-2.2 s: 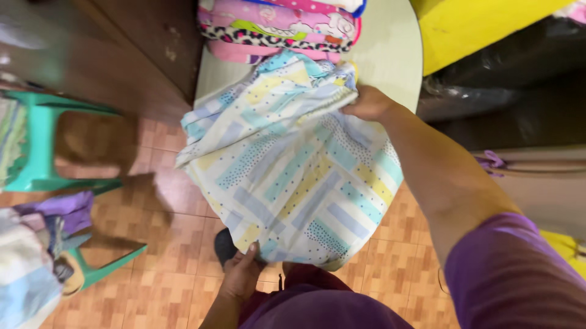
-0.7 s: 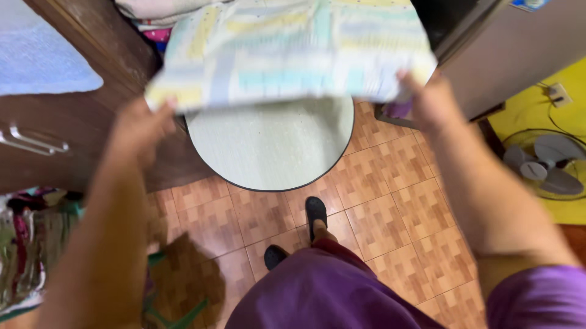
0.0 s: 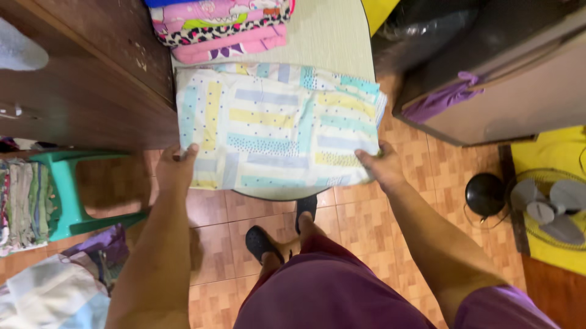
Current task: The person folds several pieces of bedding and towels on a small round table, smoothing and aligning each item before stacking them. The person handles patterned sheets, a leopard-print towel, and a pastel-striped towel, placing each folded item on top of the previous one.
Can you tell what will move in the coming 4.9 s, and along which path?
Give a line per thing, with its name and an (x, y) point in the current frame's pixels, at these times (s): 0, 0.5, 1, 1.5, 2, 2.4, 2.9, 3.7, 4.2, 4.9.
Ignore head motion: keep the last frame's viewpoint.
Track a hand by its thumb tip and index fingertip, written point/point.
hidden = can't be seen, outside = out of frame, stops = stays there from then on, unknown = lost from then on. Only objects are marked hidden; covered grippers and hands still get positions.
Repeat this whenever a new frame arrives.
white sheet with pastel stripes and dots: (277, 128) (285, 129) (278, 141) (287, 148) (303, 136) (303, 136) (298, 138) (320, 159) (365, 49) (303, 134)
left hand: (195, 148)/(183, 148) (198, 134)/(174, 131) (193, 145)/(187, 127) (189, 157)/(190, 145) (219, 85)/(188, 82) (297, 106)/(280, 78) (293, 169)/(273, 176) (284, 116)/(292, 115) (274, 65)/(275, 44) (272, 104)/(258, 99)
right hand: (360, 152)/(371, 143) (362, 144)/(385, 115) (368, 150)/(376, 140) (380, 158)/(373, 147) (370, 115)/(376, 97) (325, 134)/(334, 98) (310, 120)/(315, 74) (386, 130)/(375, 125) (414, 117)/(420, 97) (335, 153)/(348, 152)

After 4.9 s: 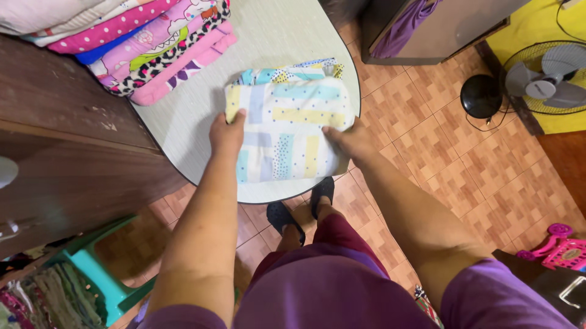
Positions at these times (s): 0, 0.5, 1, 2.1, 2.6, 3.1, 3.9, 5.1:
white sheet with pastel stripes and dots: (289, 123) (285, 129) (292, 104) (296, 109) (292, 97) (321, 89) (310, 125) (310, 125)
left hand: (247, 110)/(232, 111) (240, 134)/(238, 126) (234, 58)/(214, 56) (278, 152)/(256, 162) (287, 130)/(267, 129) (278, 134)/(276, 105) (330, 171)/(328, 134) (340, 159)/(318, 110)
right hand: (328, 128)/(339, 120) (334, 142)/(335, 122) (334, 63)/(341, 70) (305, 90)/(301, 51) (307, 70)/(287, 60) (365, 90)/(350, 68) (341, 177)/(344, 144) (313, 121)/(307, 90)

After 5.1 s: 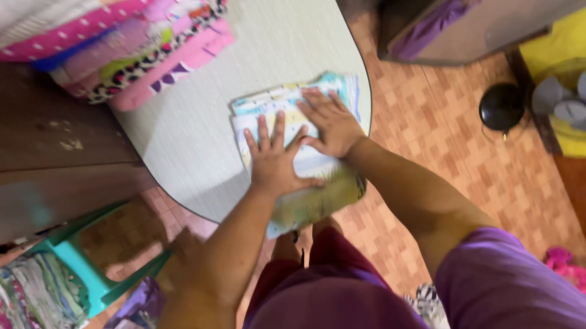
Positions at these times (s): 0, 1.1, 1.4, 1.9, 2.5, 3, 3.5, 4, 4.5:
white sheet with pastel stripes and dots: (298, 151) (287, 146) (287, 128) (286, 110) (305, 127) (266, 124) outside outside outside
left hand: (325, 186)/(307, 127) (264, 193)/(275, 173) (248, 132)/(247, 127) (232, 105)/(229, 104) (305, 118)/(285, 124) (250, 99)/(243, 90) outside outside outside
right hand: (300, 140)/(298, 103) (340, 184)/(324, 173) (341, 141)/(336, 133) (329, 79)/(340, 102) (338, 93)/(351, 83) (319, 98)/(302, 86) outside outside outside

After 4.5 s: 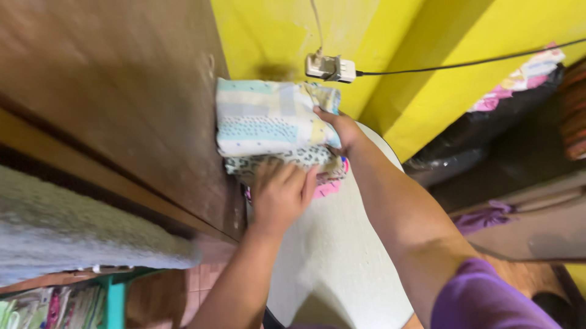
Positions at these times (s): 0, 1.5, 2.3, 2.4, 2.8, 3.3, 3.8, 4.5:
left hand: (312, 155)/(303, 149) (283, 113)/(261, 93) (288, 112)/(267, 94) (287, 123)/(271, 102) (291, 242)/(280, 207) outside/(243, 299) outside outside
right hand: (316, 107)/(309, 108) (289, 110)/(300, 91) (301, 137)/(315, 109) (303, 160)/(316, 128) (308, 238)/(319, 201) outside/(296, 307) outside outside

